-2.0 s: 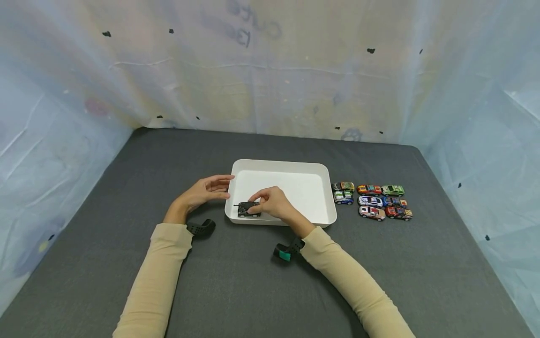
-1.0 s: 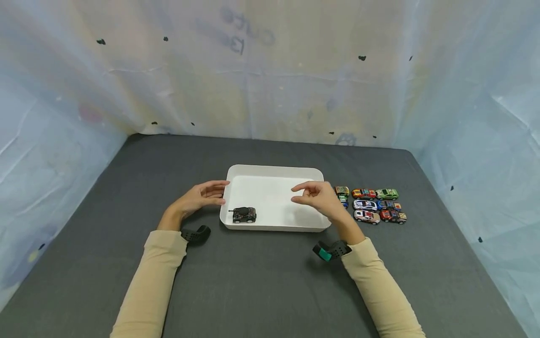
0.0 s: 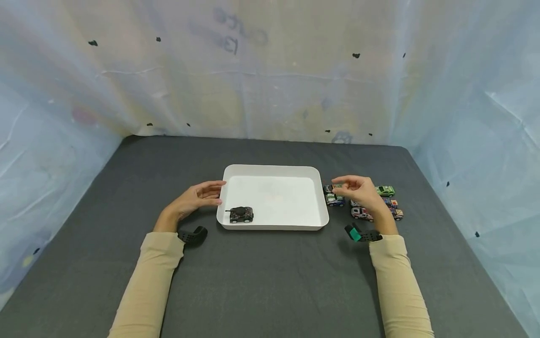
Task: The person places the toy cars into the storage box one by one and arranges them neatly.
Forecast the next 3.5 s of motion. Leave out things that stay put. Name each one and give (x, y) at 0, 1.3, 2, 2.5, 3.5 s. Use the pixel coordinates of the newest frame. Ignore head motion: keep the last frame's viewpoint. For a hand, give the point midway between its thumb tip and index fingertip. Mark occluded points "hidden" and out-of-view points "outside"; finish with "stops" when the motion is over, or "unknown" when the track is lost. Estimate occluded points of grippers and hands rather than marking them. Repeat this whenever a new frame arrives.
right hand: (331, 187) (337, 197) (336, 200) (334, 201) (337, 192)

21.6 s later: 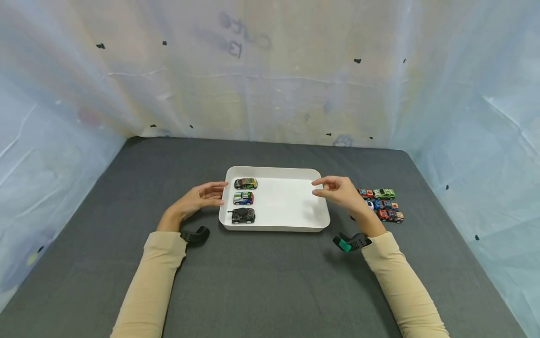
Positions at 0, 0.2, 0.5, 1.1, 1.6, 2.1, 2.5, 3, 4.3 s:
white and red toy car: hidden (363, 215) (363, 215) (363, 215) (363, 215) (363, 215) (363, 215) (363, 210) (324, 200)
right hand: (310, 189) (322, 190) (336, 197) (359, 213) (362, 216) (363, 218) (363, 218) (362, 213) (325, 204)

